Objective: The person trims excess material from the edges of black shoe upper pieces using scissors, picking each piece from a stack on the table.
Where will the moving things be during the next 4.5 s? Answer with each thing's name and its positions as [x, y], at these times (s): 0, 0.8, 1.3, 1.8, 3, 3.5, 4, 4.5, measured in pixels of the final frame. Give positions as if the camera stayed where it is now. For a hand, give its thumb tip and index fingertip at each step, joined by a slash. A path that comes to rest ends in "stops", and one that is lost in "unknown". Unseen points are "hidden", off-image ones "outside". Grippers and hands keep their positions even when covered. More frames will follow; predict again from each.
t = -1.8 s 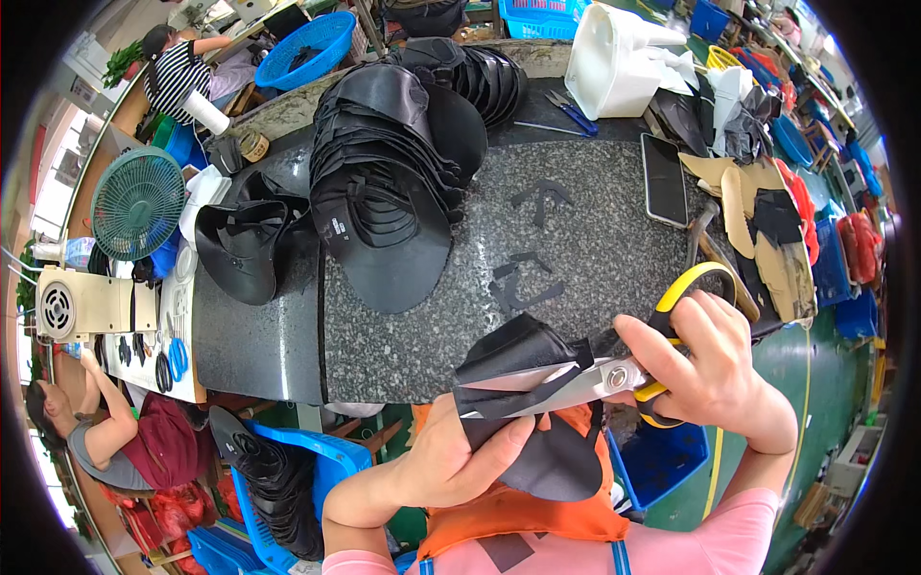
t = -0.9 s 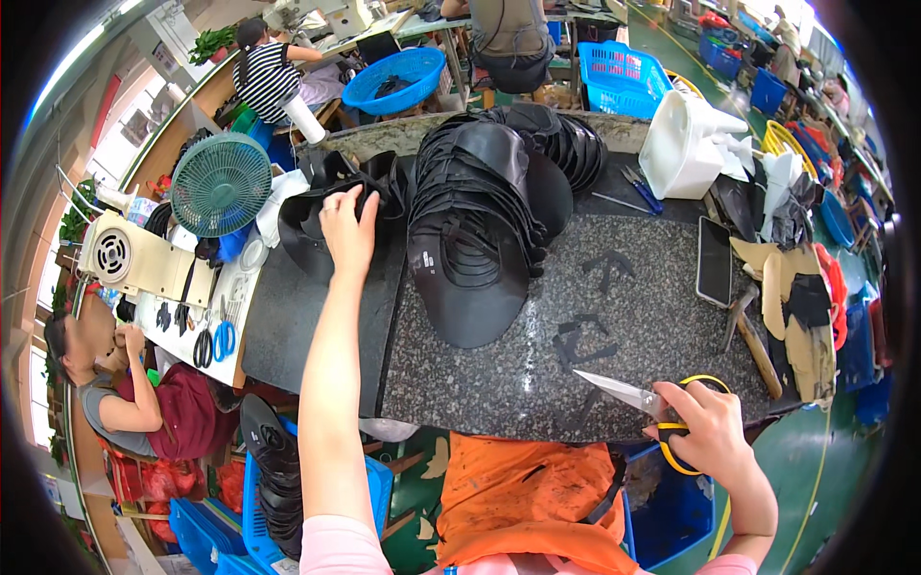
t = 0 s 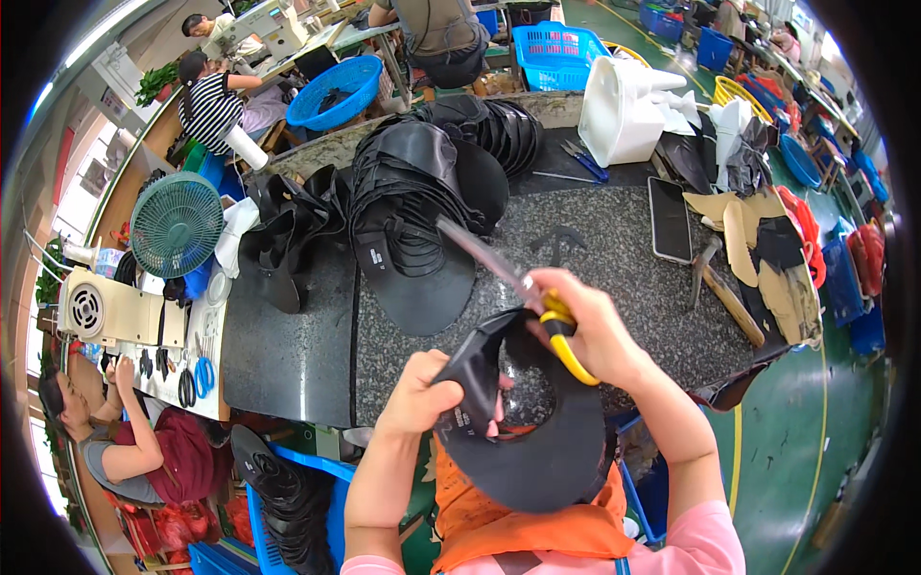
yellow-handled scissors: [534, 298] [607, 270] [608, 347] [612, 365] [619, 376] [609, 388] [617, 393] [624, 398]
black shoe upper: [521, 417] [515, 359] [478, 382] [478, 399] [512, 413] [531, 432] [536, 459] [517, 489]
left hand: [473, 386]/[491, 397] [524, 373]/[524, 337] [484, 396]/[487, 352] [494, 419]/[498, 373] [481, 396]/[469, 320] [524, 389]/[538, 362] [521, 399]/[529, 378] [520, 415]/[535, 387]
right hand: [539, 323]/[533, 278] [557, 337]/[570, 280] [612, 371]/[613, 311] [618, 381]/[614, 327] [634, 388]/[618, 344] [608, 433]/[592, 376] [629, 446]/[607, 396] [645, 455]/[614, 398]

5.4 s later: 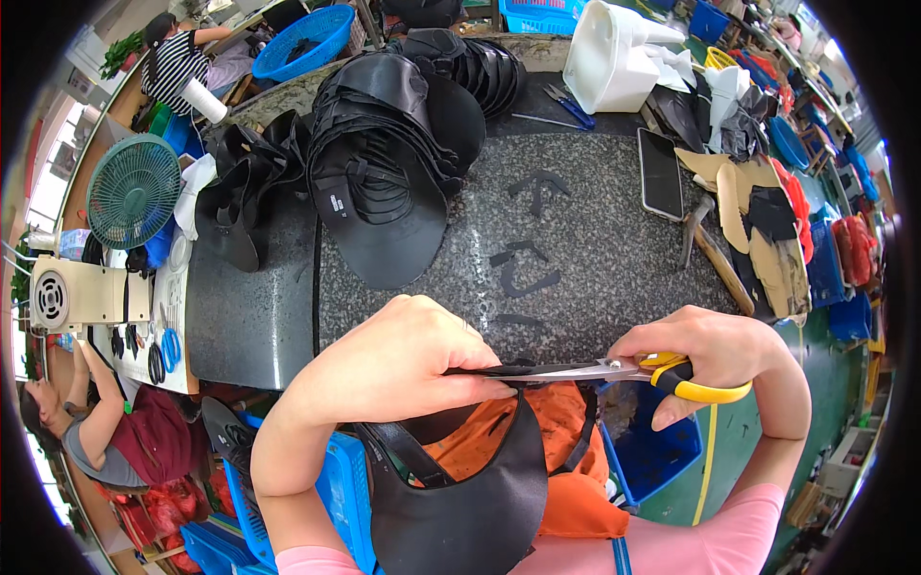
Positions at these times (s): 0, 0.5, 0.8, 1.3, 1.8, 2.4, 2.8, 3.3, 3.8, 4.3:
yellow-handled scissors: [616, 368] [627, 365] [618, 359] [617, 367] [609, 369] [589, 353] [582, 361] [594, 345] [612, 350] [628, 330]
black shoe upper: [472, 467] [454, 466] [470, 461] [487, 448] [492, 440] [494, 424] [497, 401] [475, 352] [490, 364] [494, 375]
left hand: [490, 395]/[498, 373] [472, 380]/[477, 361] [472, 375]/[472, 352] [472, 374]/[504, 317] [470, 373]/[515, 294] [466, 352]/[506, 236] [465, 352]/[483, 223] [408, 381]/[394, 268] [404, 369]/[381, 279] [422, 372]/[399, 279]
right hand: [651, 441]/[614, 360] [667, 437]/[635, 364] [650, 422]/[634, 349] [653, 421]/[638, 354] [645, 426]/[629, 365] [613, 419]/[610, 344] [602, 413]/[602, 353] [594, 404]/[580, 357] [625, 406]/[587, 372] [647, 378]/[601, 355]

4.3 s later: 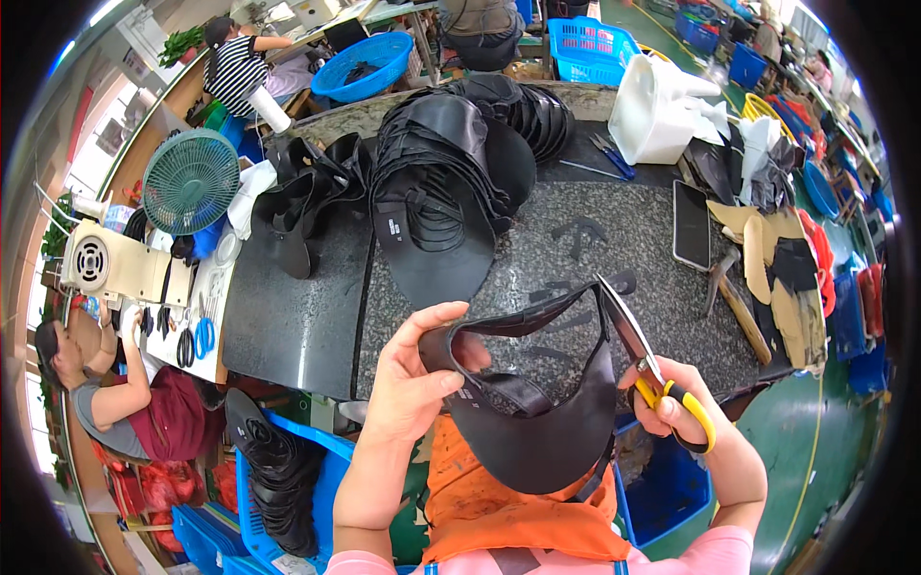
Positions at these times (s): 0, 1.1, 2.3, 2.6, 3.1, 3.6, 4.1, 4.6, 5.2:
yellow-handled scissors: [648, 365] [641, 362] [624, 411] [626, 413] [622, 414] [633, 402] [639, 395] [634, 360] [646, 358]
black shoe upper: [525, 395] [506, 392] [503, 461] [483, 469] [479, 476] [487, 471] [498, 450] [504, 374] [540, 388]
left hand: [462, 384]/[449, 301] [451, 323]/[460, 305] [531, 406]/[535, 383] [527, 411]/[539, 396] [535, 436]/[554, 415] [533, 411]/[553, 388] [508, 393]/[525, 364] [482, 353]/[506, 337] [481, 359]/[523, 353]
right hand: [661, 408]/[622, 388] [629, 391]/[617, 375] [632, 472]/[620, 406] [635, 471]/[623, 403] [645, 458]/[621, 403] [651, 433]/[642, 369] [678, 416]/[657, 361] [649, 383]/[653, 331] [640, 399]/[660, 324]

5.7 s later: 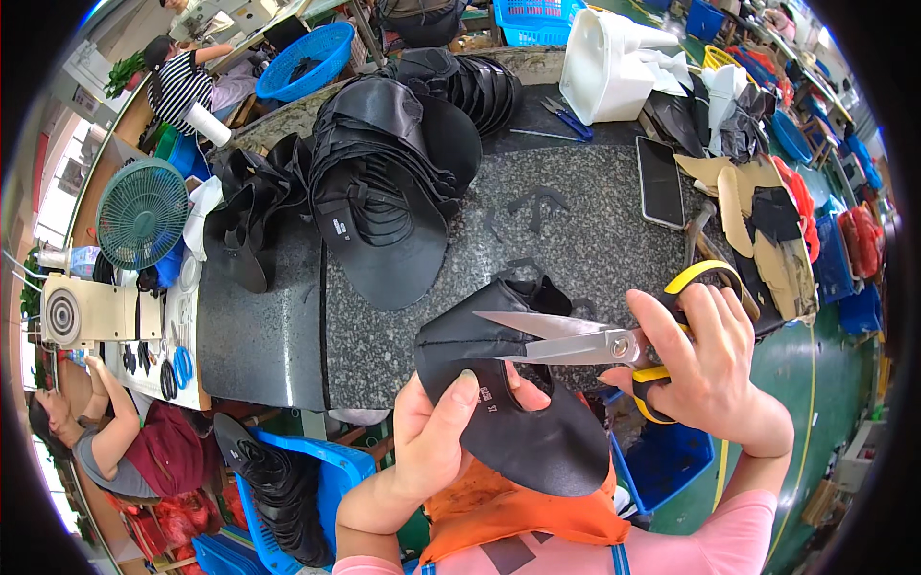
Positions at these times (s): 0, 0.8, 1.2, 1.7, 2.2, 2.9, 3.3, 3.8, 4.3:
yellow-handled scissors: [619, 346] [613, 366] [614, 344] [599, 348] [571, 288] [509, 250] [537, 245] [591, 201] [585, 327]
black shoe upper: [504, 388] [504, 390] [384, 332] [226, 225] [225, 234] stops
black shoe upper: [381, 233] [381, 233] [381, 233] [381, 233] [388, 268] [450, 354] [481, 357] [491, 354] [450, 359]
left hand: [464, 380]/[504, 359] [500, 404]/[526, 362] [351, 363]/[356, 338] [268, 181]/[257, 177] [330, 238]/[321, 223] [405, 322]/[425, 337] [415, 315]/[432, 303] [368, 289]/[365, 277] [452, 338]/[451, 306]
right hand: [621, 372]/[642, 293] [639, 383]/[622, 317] [608, 384]/[612, 327] [605, 387]/[616, 352] [555, 332]/[566, 287] [510, 296]/[498, 244] [516, 327]/[501, 255] [541, 262]/[549, 211] [579, 361]/[586, 290]

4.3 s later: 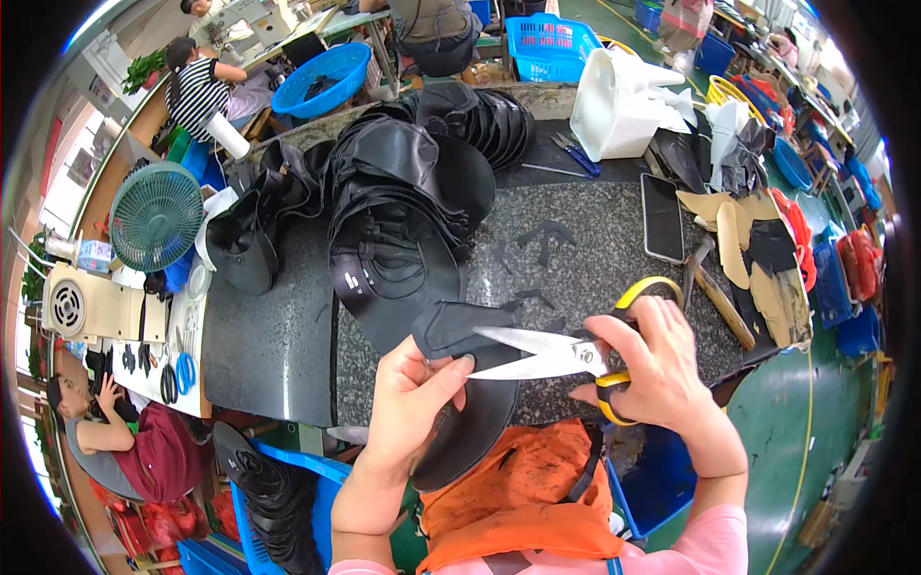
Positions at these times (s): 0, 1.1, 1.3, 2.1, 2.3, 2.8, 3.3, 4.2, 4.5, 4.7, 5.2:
yellow-handled scissors: [587, 355] [613, 373] [607, 381] [613, 380] [610, 381] [611, 384] [610, 399] [614, 385] [601, 364] [599, 362] [601, 372]
black shoe upper: [463, 381] [484, 404] [492, 410] [517, 433] [518, 443] [502, 458] [494, 476] [460, 446] [476, 418] [476, 418] [487, 404]
left hand: [465, 362]/[465, 332] [500, 422]/[512, 396] [508, 427]/[525, 399] [524, 390]/[529, 362] [514, 388]/[529, 363] [517, 393]/[509, 388] [521, 411]/[522, 399] [499, 402]/[497, 381] [489, 377]/[485, 364] [495, 372]/[487, 366] [482, 378]/[486, 363]
right hand: [581, 386]/[590, 321] [621, 390]/[611, 336] [621, 396]/[613, 342] [622, 401]/[617, 350] [614, 426]/[611, 367] [620, 440]/[605, 383] [630, 449]/[607, 400] [641, 432]/[636, 383] [617, 406]/[622, 365] [618, 405]/[619, 358] [621, 420]/[616, 358]

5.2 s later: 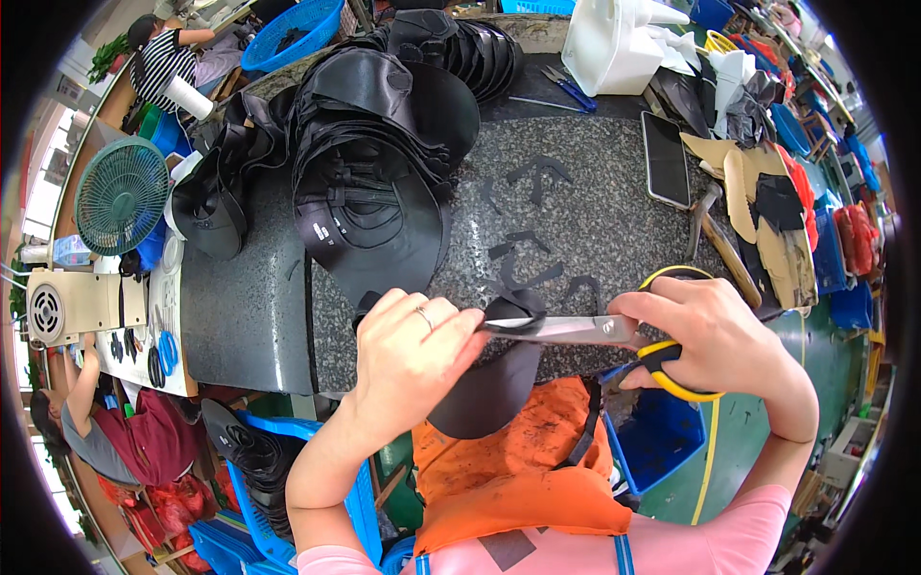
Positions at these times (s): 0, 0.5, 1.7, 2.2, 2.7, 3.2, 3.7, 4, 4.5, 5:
yellow-handled scissors: [609, 329] [612, 351] [626, 309] [618, 318] [641, 309] [632, 337] [622, 352] [624, 366] [627, 365] [632, 373]
black shoe upper: [478, 367] [473, 362] [465, 340] [459, 332] [476, 399] [508, 437] [510, 441] [512, 442] [513, 445] [515, 449]
left hand: [471, 336]/[476, 319] [466, 355]/[468, 326] [453, 408]/[479, 382] [362, 363]/[427, 341] [354, 326]/[410, 335] [447, 350]/[503, 378] [454, 362]/[517, 386] [466, 366]/[519, 397] [481, 369]/[522, 404] [508, 383]/[538, 399]
right hand: [631, 385]/[626, 313] [633, 401]/[625, 332] [613, 360]/[618, 306] [609, 369]/[602, 327] [622, 363]/[634, 300] [663, 334]/[632, 293] [663, 352]/[616, 312] [664, 377]/[612, 345] [659, 359]/[620, 340] [678, 365]/[620, 342]

